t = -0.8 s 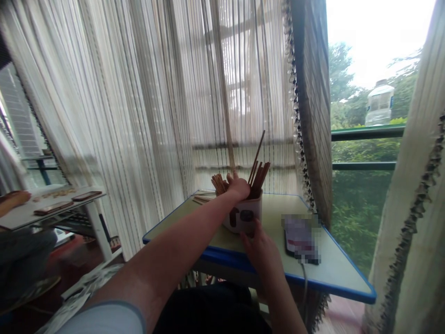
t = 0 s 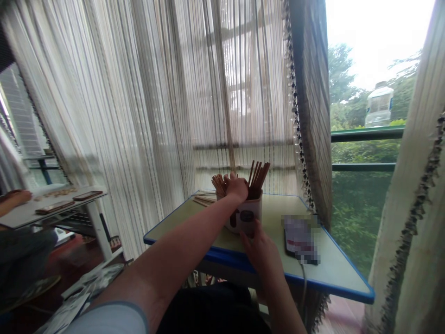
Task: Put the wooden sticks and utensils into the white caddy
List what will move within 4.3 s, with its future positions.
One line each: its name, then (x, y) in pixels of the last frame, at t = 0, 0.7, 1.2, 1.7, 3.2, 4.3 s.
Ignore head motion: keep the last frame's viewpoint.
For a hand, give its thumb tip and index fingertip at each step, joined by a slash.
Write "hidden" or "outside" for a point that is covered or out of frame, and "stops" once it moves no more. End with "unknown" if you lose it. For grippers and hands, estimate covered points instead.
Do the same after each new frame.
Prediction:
white utensil caddy: (246, 212) (242, 212) (240, 211) (239, 210) (235, 208) hidden
left hand: (248, 185)/(248, 187) (236, 187)/(235, 186) (216, 178)/(210, 170) (201, 203)/(204, 196) (211, 204)/(210, 199) (206, 207)/(206, 207)
right hand: (247, 232)/(254, 219) (246, 232)/(253, 220) (246, 233)/(253, 220) (245, 234)/(254, 221) (243, 217)/(269, 202) unknown

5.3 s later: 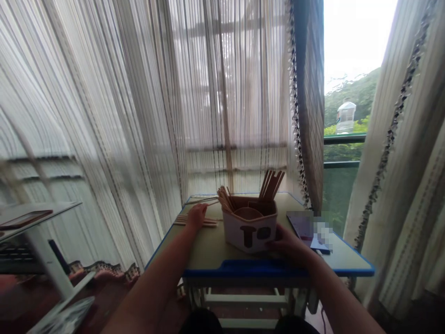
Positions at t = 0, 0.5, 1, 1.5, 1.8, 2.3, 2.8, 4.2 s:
light wooden chopstick: (198, 222) (193, 202) (203, 220) (233, 230) (236, 226) (283, 197) (269, 212) (277, 210)
left hand: (206, 208)/(209, 206) (198, 203)/(198, 197) (207, 222)/(209, 210) (222, 234)/(229, 226) (221, 230)/(226, 220) (222, 230)/(222, 220) (224, 230)/(220, 224) (208, 233)/(209, 229)
right hand: (267, 245)/(262, 225) (274, 235)/(266, 221) (276, 230)/(279, 212) (242, 242)/(240, 231) (252, 221)/(250, 219) (315, 181)/(311, 178) (280, 201)/(280, 201) (235, 259)/(232, 250)

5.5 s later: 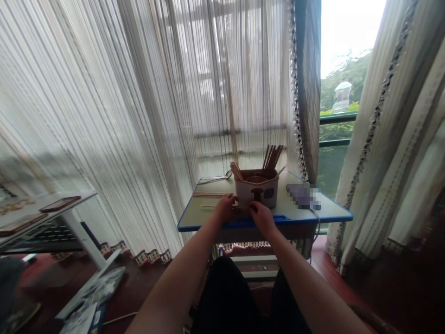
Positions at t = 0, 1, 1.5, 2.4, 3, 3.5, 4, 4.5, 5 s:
light wooden chopstick: (238, 206) (260, 200) (306, 164) (279, 172) stops
light wooden chopstick: hidden hidden hidden hidden (219, 201) (235, 204) (238, 205) (243, 205) (242, 203)
left hand: (237, 208)/(238, 203) (236, 200)/(232, 202) (231, 203)/(229, 202) (227, 203)/(227, 196) (227, 204)/(231, 201) (231, 202)/(233, 202) (241, 206)/(242, 205) (235, 205)/(237, 203) (231, 204)/(236, 198)
right hand: (250, 207)/(247, 206) (281, 192)/(279, 193) (335, 156)/(333, 153) (284, 177)/(291, 161) (267, 209)/(266, 210) (264, 209)/(265, 211) (248, 205)/(249, 209) (252, 208)/(251, 212) (251, 207)/(251, 213)

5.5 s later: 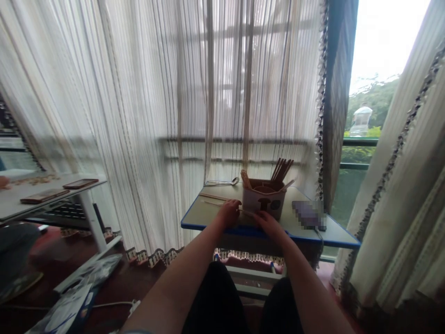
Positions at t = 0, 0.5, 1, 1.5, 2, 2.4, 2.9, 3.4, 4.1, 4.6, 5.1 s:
light wooden chopstick: (248, 212) (257, 208) (260, 201) (300, 172) (288, 179) (285, 184) (282, 182) (287, 183) stops
left hand: (238, 210)/(242, 206) (238, 207)/(238, 204) (242, 209)/(242, 205) (239, 209)/(237, 209) (238, 208)/(236, 211) (238, 208)/(235, 212) (238, 208)/(235, 212) (237, 208)/(235, 211) (238, 208)/(235, 212) (236, 207)/(235, 204) (232, 208)/(232, 208)
right hand: (255, 215)/(254, 214) (274, 207)/(276, 216) (283, 195)/(283, 195) (323, 149)/(322, 151) (288, 181)/(295, 165) (290, 175)/(291, 179) (285, 169)/(288, 176) (301, 169)/(300, 169) (290, 170)/(292, 176) (296, 175)/(295, 172) (300, 199)/(306, 180)

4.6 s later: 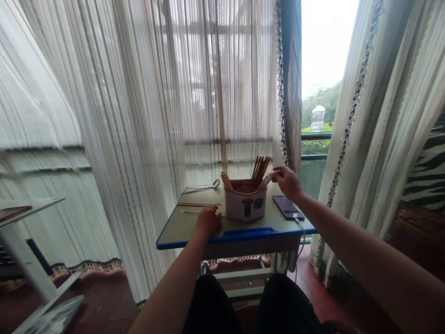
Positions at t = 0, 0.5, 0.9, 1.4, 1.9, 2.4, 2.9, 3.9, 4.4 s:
light wooden chopstick: (198, 212) (204, 214) (201, 215) (231, 221) (228, 222) (237, 216) (237, 218) (271, 169) (265, 184)
left hand: (219, 213)/(218, 210) (215, 215)/(215, 215) (215, 213)/(215, 212) (225, 217)/(226, 219) (225, 219)/(227, 221) (223, 221)/(224, 219) (223, 221)/(225, 219) (222, 217)/(222, 214) (222, 217)/(221, 215)
right hand: (273, 173)/(272, 170) (279, 196)/(282, 176) (273, 222)/(271, 212) (253, 227)/(247, 220) (240, 224)/(235, 224) (250, 215)/(247, 214) (250, 216)/(249, 214) (294, 159)/(292, 156) (275, 178)/(272, 178)

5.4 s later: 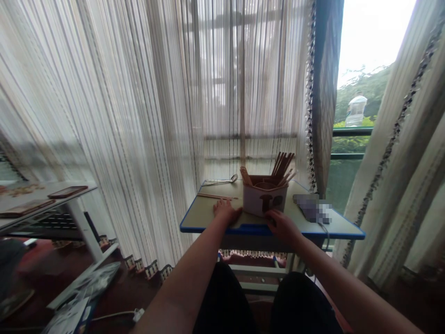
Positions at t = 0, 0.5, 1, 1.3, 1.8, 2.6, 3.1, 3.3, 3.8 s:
light wooden chopstick: (217, 198) (217, 198) (219, 202) (220, 203) (220, 203) (253, 208) stops
left hand: (240, 208)/(228, 200) (233, 202)/(227, 198) (229, 204)/(230, 205) (233, 206)/(232, 206) (233, 203)/(236, 202) (248, 212)/(256, 208) (244, 205)/(243, 204) stops
right hand: (270, 220)/(264, 218) (268, 222)/(264, 221) (269, 222)/(267, 222) (269, 222)/(268, 222) (269, 222)/(268, 222) (261, 218)/(259, 208) (271, 221)/(267, 219) stops

